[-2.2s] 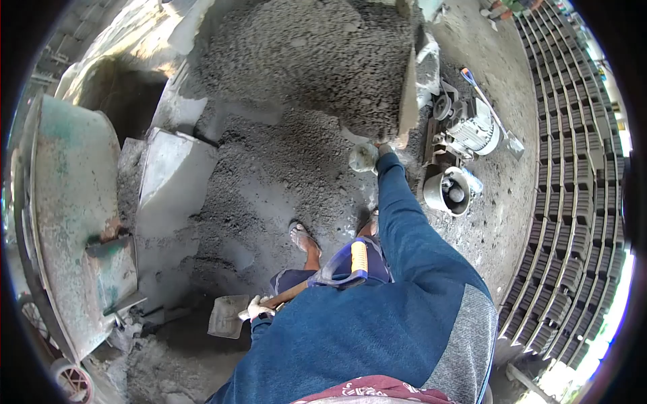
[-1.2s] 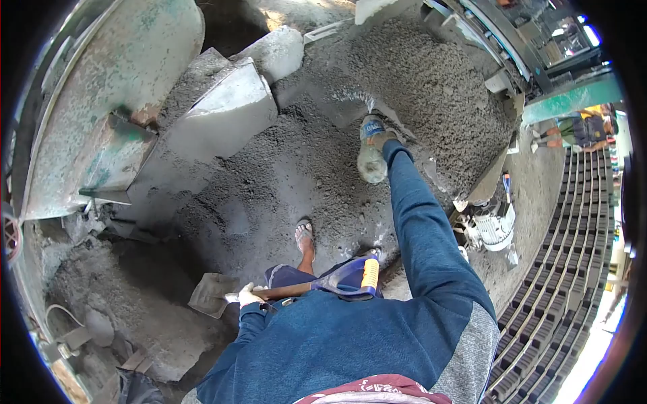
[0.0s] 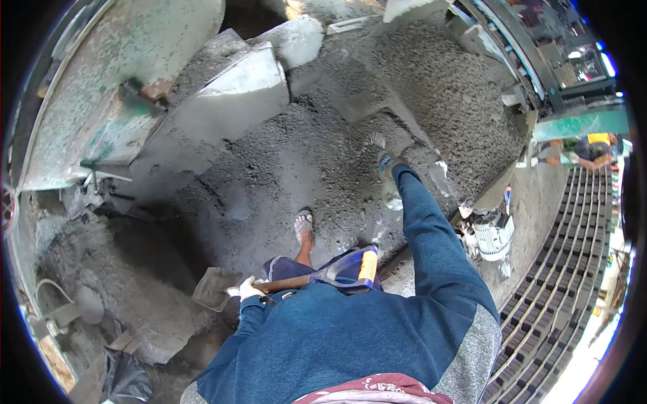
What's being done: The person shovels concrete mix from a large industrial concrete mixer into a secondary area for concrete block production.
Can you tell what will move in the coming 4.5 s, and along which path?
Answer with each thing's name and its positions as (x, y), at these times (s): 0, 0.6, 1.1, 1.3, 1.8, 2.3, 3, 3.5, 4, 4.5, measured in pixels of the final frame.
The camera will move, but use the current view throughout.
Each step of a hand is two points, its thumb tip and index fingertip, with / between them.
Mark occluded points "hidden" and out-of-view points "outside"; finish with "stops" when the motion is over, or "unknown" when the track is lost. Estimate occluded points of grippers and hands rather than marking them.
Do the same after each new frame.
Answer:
wooden shovel with purple and orange D-grip: (279, 286) (276, 278) (276, 256) (293, 235) (364, 253) (388, 236) (416, 215) (474, 172) (372, 286) (395, 292)
plastic water bottle with blue label: (389, 177) (407, 202) (424, 250) (436, 266) (449, 268) stops
left hand: (249, 276)/(254, 277) (246, 264)/(252, 267) (249, 237)/(255, 243) (253, 222)/(257, 230) (353, 209)/(349, 222) (438, 261)/(437, 268) (454, 217)/(450, 219) (496, 132)/(490, 132) (389, 315)/(389, 315) (420, 323)/(419, 322)
right hand: (380, 178)/(388, 168) (407, 199)/(417, 192) (431, 257)/(439, 255) (442, 276)/(450, 276) (441, 289)/(443, 288) (355, 335)/(360, 331) (352, 356)/(344, 356) (410, 305)/(403, 300) (286, 377)/(289, 373) outside

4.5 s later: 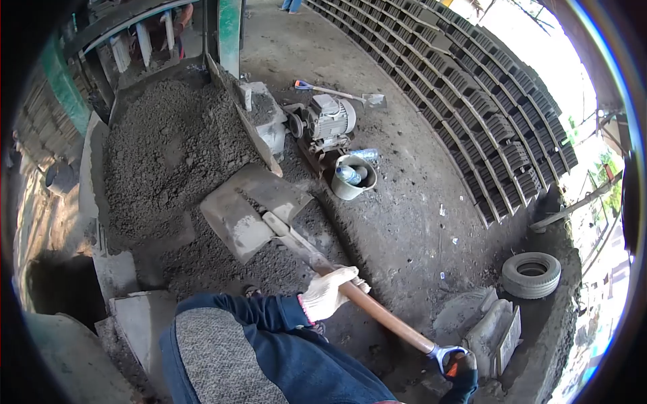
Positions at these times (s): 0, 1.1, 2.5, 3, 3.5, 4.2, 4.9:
wooden shovel with purple and orange D-grip: (329, 273) (297, 243) (278, 277) (204, 269) (227, 235) (236, 229) (184, 260)
left hand: (352, 272)/(351, 272) (236, 181)/(260, 194) (283, 307)/(290, 308) (198, 256)/(202, 258) (212, 216)/(211, 216) (208, 216)/(209, 216) (186, 251)/(188, 251)
right hand: (453, 340)/(453, 336) (510, 324)/(523, 303) (394, 298)/(389, 300) (285, 282)/(284, 281) (263, 238)/(264, 240) (249, 223)/(249, 222) (223, 249)/(229, 249)

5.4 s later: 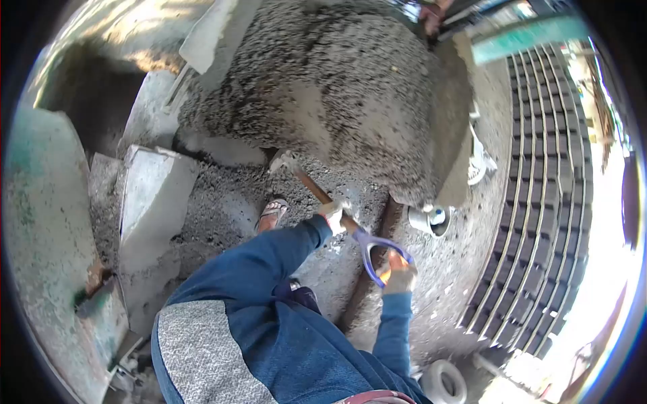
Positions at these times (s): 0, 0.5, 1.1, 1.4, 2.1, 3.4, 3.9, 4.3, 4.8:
wooden shovel with purple and orange D-grip: (326, 200) (318, 302) (317, 286) (337, 249) (311, 250) (325, 304) (357, 221) (357, 254) (343, 253)
left hand: (347, 206)/(346, 206) (325, 292)/(322, 295) (318, 288)/(316, 293) (334, 265)/(331, 278) (312, 246)/(307, 249) (332, 308)/(330, 310) (356, 209)/(351, 210) (358, 260)/(357, 261) (337, 247)/(335, 249)
right hand: (392, 255)/(395, 255) (338, 367)/(342, 362) (319, 344)/(322, 345) (335, 294)/(341, 295) (309, 306)/(308, 303) (318, 373)/(319, 372) (358, 273)/(357, 273) (352, 322)/(353, 321) (351, 308)/(352, 307)

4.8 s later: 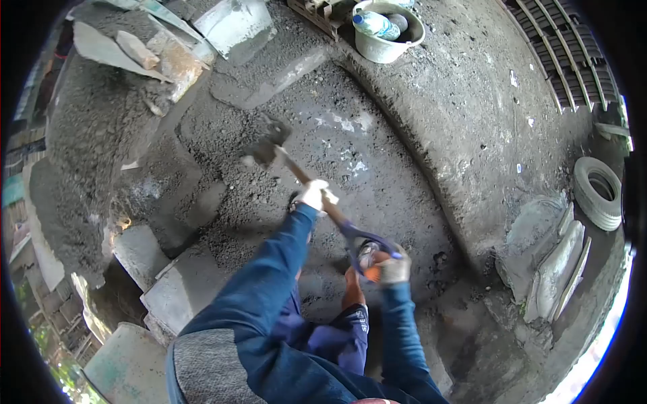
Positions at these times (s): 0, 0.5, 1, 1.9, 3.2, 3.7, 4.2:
wooden shovel with purple and orange D-grip: (315, 192) (270, 185) (275, 188) (369, 304) (280, 263) (315, 335) (322, 304)
left hand: (325, 183)/(324, 188) (293, 202)/(309, 210) (289, 196)/(294, 201) (400, 308)/(400, 312) (290, 263)/(293, 265) (315, 334)/(319, 338) (327, 302)/(329, 305)
right hand: (376, 254)/(378, 251) (314, 231)/(318, 230) (323, 241)/(326, 237) (447, 349)/(447, 344) (358, 316)/(360, 313) (419, 360)/(416, 355) (407, 362)/(404, 354)

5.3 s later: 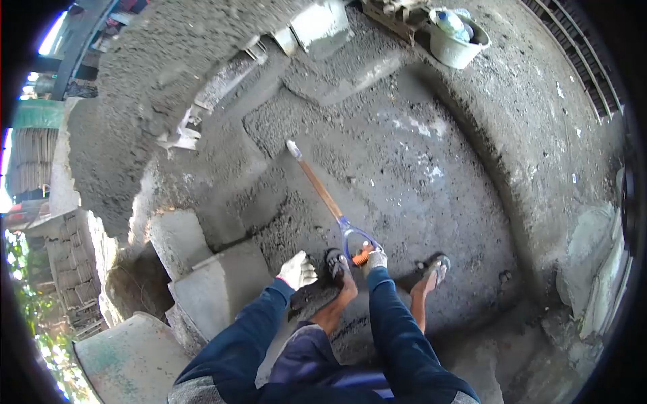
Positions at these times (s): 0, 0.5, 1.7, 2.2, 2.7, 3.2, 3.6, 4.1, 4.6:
wooden shovel with purple and orange D-grip: (321, 192) (377, 260) (393, 394) (373, 374) (389, 339) (424, 358) (421, 304) (357, 198) (382, 262)
metal mixer hatch door with lever: outside outside outside outside outside (191, 377) stops
left hand: (302, 253)/(308, 260) (383, 252)/(383, 256) (399, 371)/(414, 366) outside outside outside (423, 275)/(438, 271) (357, 180)/(365, 180) (378, 249)/(394, 244)
right hand: (364, 245)/(362, 249) (434, 337)/(438, 335) (553, 379)/(559, 367) (420, 360)/(416, 361) (457, 307)/(457, 305) (489, 330)/(494, 320) (555, 276)/(555, 262) (459, 147)/(451, 134) (500, 201)/(498, 197)

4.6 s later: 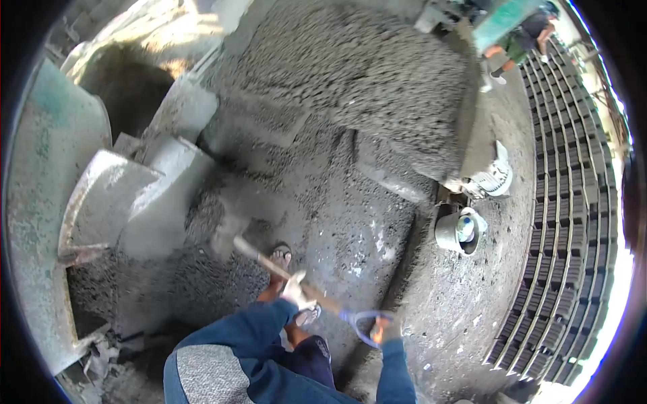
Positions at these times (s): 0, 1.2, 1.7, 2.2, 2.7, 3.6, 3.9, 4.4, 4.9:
wooden shovel with purple and orange D-grip: (293, 280) (392, 314) (394, 200) (429, 232) (385, 322) (520, 356) hidden (539, 98) (408, 220)
left hand: (301, 272)/(310, 279) (432, 346)/(427, 353) (434, 144)/(427, 149) (467, 163)/(457, 170) (429, 337)/(426, 339) (551, 274)/(540, 310) (492, 367)/(505, 397) (362, 7)/(389, 32) (462, 267)/(464, 264)
right hand: (379, 320)/(380, 318) (400, 402)/(397, 403) (394, 371)/(392, 371) (410, 378)/(410, 373) outside unknown

